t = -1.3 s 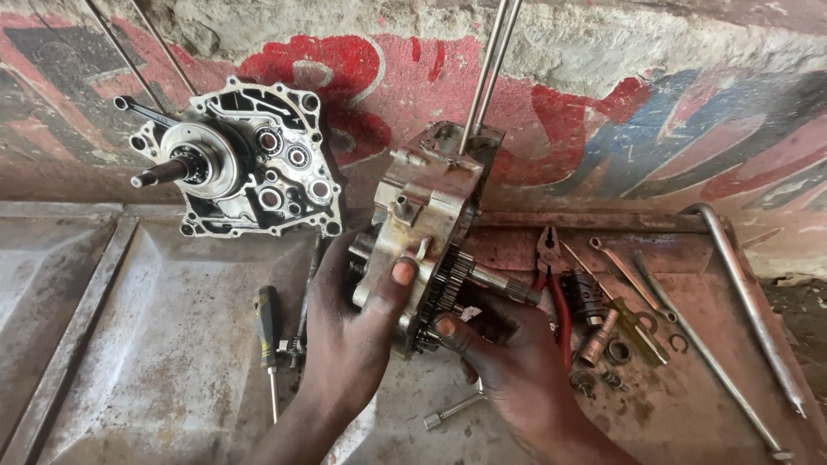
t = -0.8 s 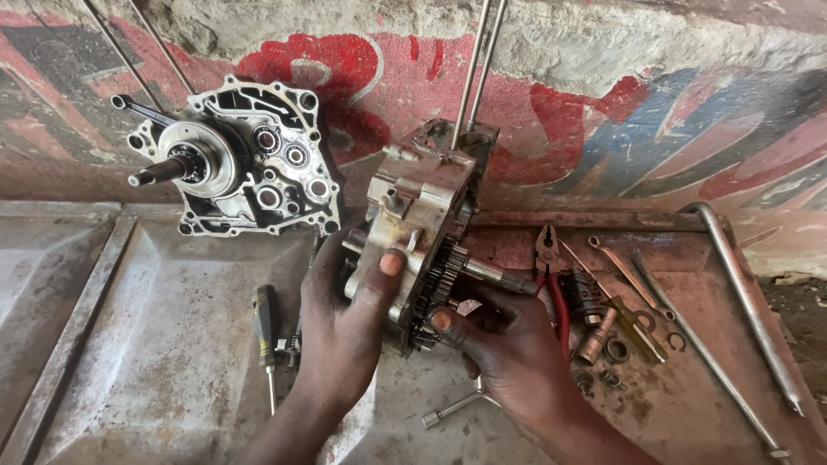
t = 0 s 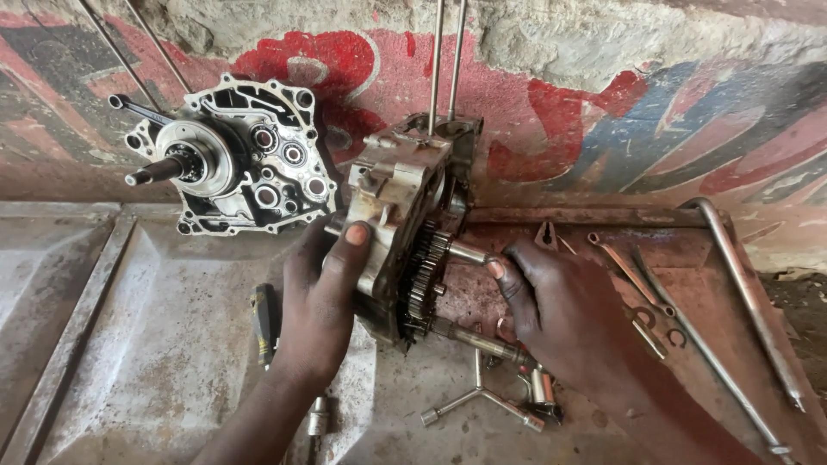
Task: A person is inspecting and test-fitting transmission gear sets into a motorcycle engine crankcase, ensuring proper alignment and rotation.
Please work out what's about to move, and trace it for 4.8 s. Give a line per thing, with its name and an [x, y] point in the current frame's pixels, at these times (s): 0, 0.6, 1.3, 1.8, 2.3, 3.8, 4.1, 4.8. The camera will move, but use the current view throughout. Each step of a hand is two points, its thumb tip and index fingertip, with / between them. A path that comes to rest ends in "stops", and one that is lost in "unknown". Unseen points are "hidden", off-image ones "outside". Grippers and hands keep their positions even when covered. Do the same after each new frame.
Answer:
left hand: [357, 228]/[374, 241] [357, 221]/[375, 245] [356, 223]/[364, 268] [356, 224]/[355, 274] [359, 225]/[341, 279] [359, 223]/[360, 283] [356, 223]/[359, 270] [349, 222]/[350, 279]
right hand: [493, 266]/[514, 285] [496, 267]/[524, 290] [500, 250]/[509, 306] [488, 272]/[518, 291] [512, 243]/[517, 287] [494, 248]/[503, 305] [485, 258]/[508, 296] [481, 257]/[502, 286]

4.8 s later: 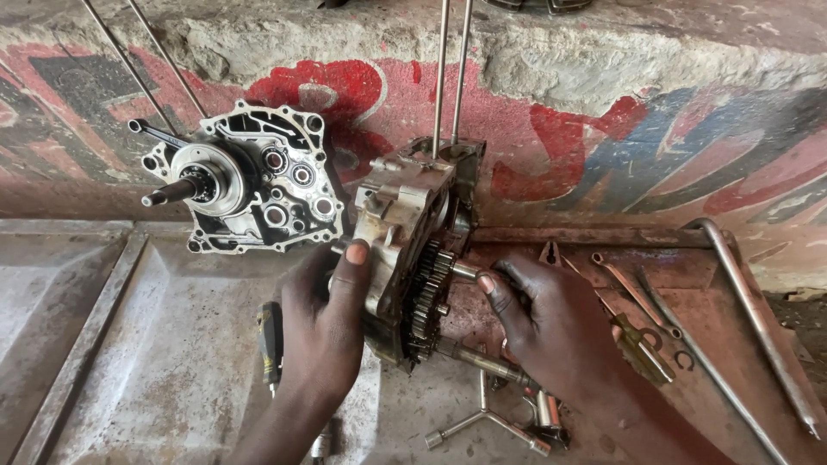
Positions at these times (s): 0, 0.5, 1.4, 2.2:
crankcase half with transmission gears: [411, 239] [411, 229] [490, 286] [509, 302]
splined transmission gear shaft: [463, 269] [465, 268] [408, 256] [379, 254]
left hand: [354, 244]/[354, 299] [448, 306]/[362, 238] [380, 284]/[401, 266] [388, 276]/[426, 258]
right hand: [483, 278]/[504, 306] [485, 280]/[491, 304] [610, 205]/[609, 196] [672, 206]/[677, 273]

